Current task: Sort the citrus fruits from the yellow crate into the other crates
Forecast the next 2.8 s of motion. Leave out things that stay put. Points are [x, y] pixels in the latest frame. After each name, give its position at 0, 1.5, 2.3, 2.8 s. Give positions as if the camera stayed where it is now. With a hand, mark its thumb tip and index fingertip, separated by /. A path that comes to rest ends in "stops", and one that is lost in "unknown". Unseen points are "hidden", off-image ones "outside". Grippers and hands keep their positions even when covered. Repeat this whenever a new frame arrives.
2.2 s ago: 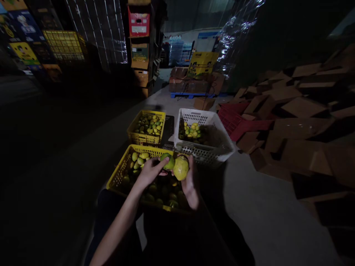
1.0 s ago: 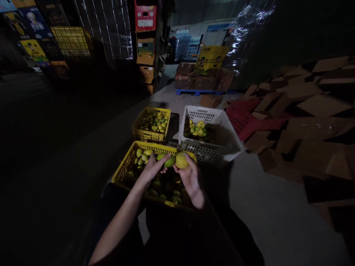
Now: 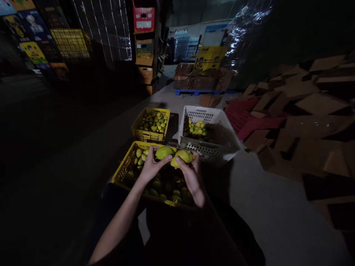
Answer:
green citrus fruit: [164, 153] [161, 156] [160, 156] [156, 162]
large yellow lemon: [183, 158] [173, 160] [175, 163] [180, 166]
left hand: [171, 156]/[160, 150] [160, 149]/[160, 145] [156, 148]/[160, 152] [156, 151]/[162, 155]
right hand: [176, 158]/[186, 152] [176, 156]/[172, 154] [182, 152]/[176, 155] [182, 153]/[176, 158]

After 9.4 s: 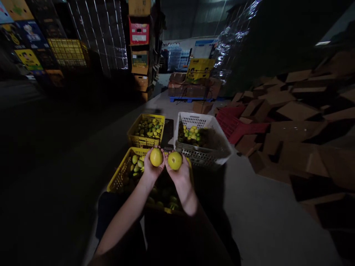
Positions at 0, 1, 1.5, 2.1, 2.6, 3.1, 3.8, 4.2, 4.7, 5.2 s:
bright yellow lemon: [156, 157] [150, 158] [152, 158] [155, 158] [156, 160] [162, 158] [172, 161] [170, 158] [170, 159] [172, 163]
greenish-yellow lemon: [175, 160] [169, 157] [166, 158] [165, 152] [152, 151] [146, 157] [149, 158] stops
left hand: [154, 149]/[156, 146] [148, 150]/[149, 147] [148, 149]/[151, 146] [149, 151]/[155, 143] [147, 146]/[154, 144] [143, 145]/[144, 146] [146, 151]/[148, 144] [146, 153]/[150, 145] [146, 153]/[149, 149] [147, 153]/[148, 147]
right hand: [178, 152]/[177, 153] [170, 150]/[167, 151] [171, 149]/[168, 153] [161, 156]/[165, 146] [151, 165]/[159, 151] [158, 164]/[163, 150] [176, 153]/[174, 150] [179, 155]/[176, 152] [178, 156]/[175, 154] [175, 155]/[175, 155]

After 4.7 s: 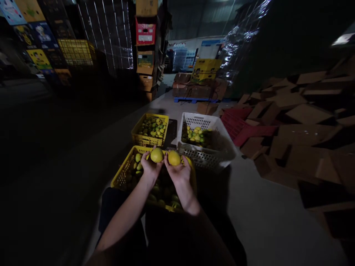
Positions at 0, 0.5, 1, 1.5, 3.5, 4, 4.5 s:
bright yellow lemon: [174, 158] [176, 162] [174, 163] [159, 156] hidden hidden hidden
greenish-yellow lemon: [157, 155] [155, 156] [153, 156] [132, 157] hidden hidden hidden
left hand: [151, 151]/[153, 147] [151, 151]/[152, 146] [147, 152]/[152, 146] [128, 155]/[132, 150] unknown
right hand: [182, 155]/[179, 153] [179, 153]/[178, 154] [177, 158]/[175, 156] [162, 148]/[160, 154] [168, 210]/[167, 202] [173, 199]/[171, 189] [167, 182]/[172, 164]

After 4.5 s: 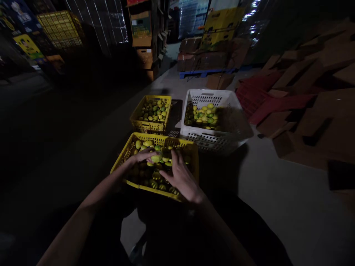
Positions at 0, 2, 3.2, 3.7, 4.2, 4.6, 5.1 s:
oval green citrus fruit: hidden [184, 161] [194, 158] [190, 154] [174, 147] [166, 146] [159, 153]
light green citrus fruit: hidden hidden hidden hidden [149, 140] [140, 136] [139, 144]
left hand: [159, 154]/[159, 153] [112, 263]/[116, 256] [181, 175]/[176, 179] [173, 166]/[170, 170] [149, 145]/[147, 138] [135, 134]/[142, 138] [137, 135]/[141, 131]
right hand: [163, 171]/[169, 152] [173, 159]/[178, 154] [188, 150]/[191, 147] [194, 146]/[190, 147] [178, 145]/[176, 148] [170, 141]/[163, 146] [164, 141]/[154, 154]

